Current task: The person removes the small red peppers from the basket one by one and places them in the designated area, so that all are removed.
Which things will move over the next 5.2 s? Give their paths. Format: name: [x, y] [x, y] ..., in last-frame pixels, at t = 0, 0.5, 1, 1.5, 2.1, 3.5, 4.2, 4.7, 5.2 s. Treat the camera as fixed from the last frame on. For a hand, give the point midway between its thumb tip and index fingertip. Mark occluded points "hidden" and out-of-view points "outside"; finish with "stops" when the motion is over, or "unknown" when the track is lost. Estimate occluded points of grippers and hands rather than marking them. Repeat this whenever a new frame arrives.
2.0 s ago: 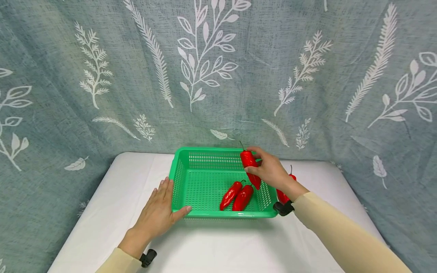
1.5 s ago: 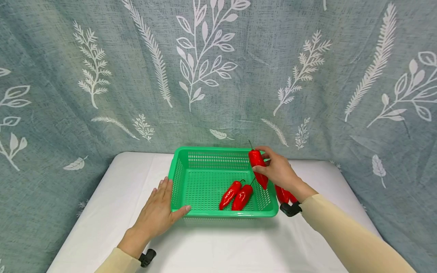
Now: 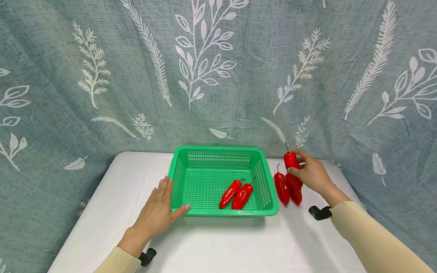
small red pepper: [294, 169] [305, 174] [309, 178] [308, 184] [305, 187] [303, 188] stops
right hand: [292, 159] [304, 164] [308, 168] [308, 175] [307, 178] [306, 178] [303, 170] [279, 156] [244, 162]

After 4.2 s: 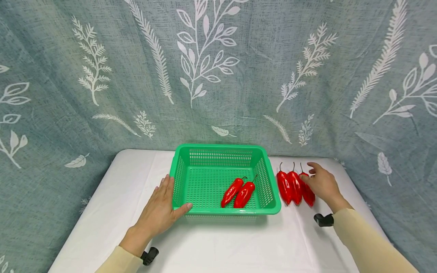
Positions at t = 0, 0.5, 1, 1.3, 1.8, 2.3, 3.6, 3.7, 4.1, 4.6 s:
small red pepper: [232, 192] [232, 192] [232, 192] [232, 192] [232, 192] [221, 192] [225, 187] [225, 187] [224, 180] [228, 173]
right hand: [307, 169] [282, 155] [247, 160] [237, 169] [237, 174] [224, 175] [220, 178] [220, 177] [220, 169] [224, 163]

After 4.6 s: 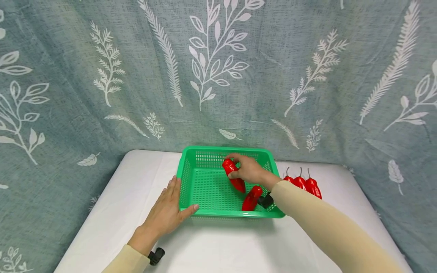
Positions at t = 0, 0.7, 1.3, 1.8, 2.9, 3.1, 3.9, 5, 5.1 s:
small red pepper: [234, 176] [244, 172] [253, 171] [266, 170] [304, 171] [312, 172] [332, 181] [334, 192] [333, 193]
right hand: [231, 166] [242, 161] [250, 159] [262, 157] [297, 158] [305, 160] [328, 168] [331, 180] [330, 181]

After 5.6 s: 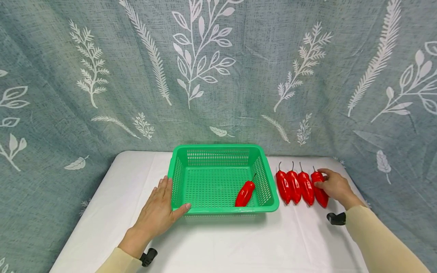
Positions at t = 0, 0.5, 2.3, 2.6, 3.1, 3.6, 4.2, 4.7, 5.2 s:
small red pepper: [320, 189] [317, 189] [306, 184] stops
right hand: [320, 176] [318, 177] [312, 167] [306, 164] [273, 157] [245, 165] [239, 177] [232, 179] [232, 177]

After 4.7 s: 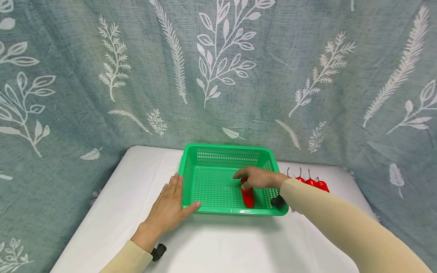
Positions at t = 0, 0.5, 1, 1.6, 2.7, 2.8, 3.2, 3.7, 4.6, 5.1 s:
small red pepper: [247, 193] [246, 193] [244, 192] [241, 185] [246, 177] [246, 176] [251, 174] [259, 173] [277, 172] [289, 171]
right hand: [242, 180] [242, 179] [240, 183] [238, 176] [245, 167] [246, 166] [249, 163] [258, 161] [277, 160] [289, 159]

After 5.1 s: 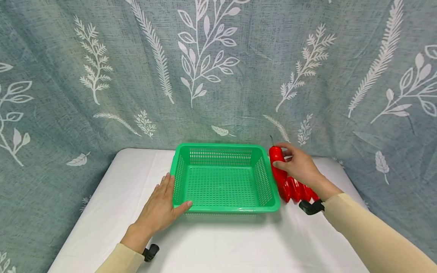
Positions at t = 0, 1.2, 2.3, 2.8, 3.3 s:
small red pepper: [279, 165] [307, 167] [328, 179] [328, 186] [327, 187]
right hand: [277, 153] [305, 156] [328, 169] [329, 176] [329, 178]

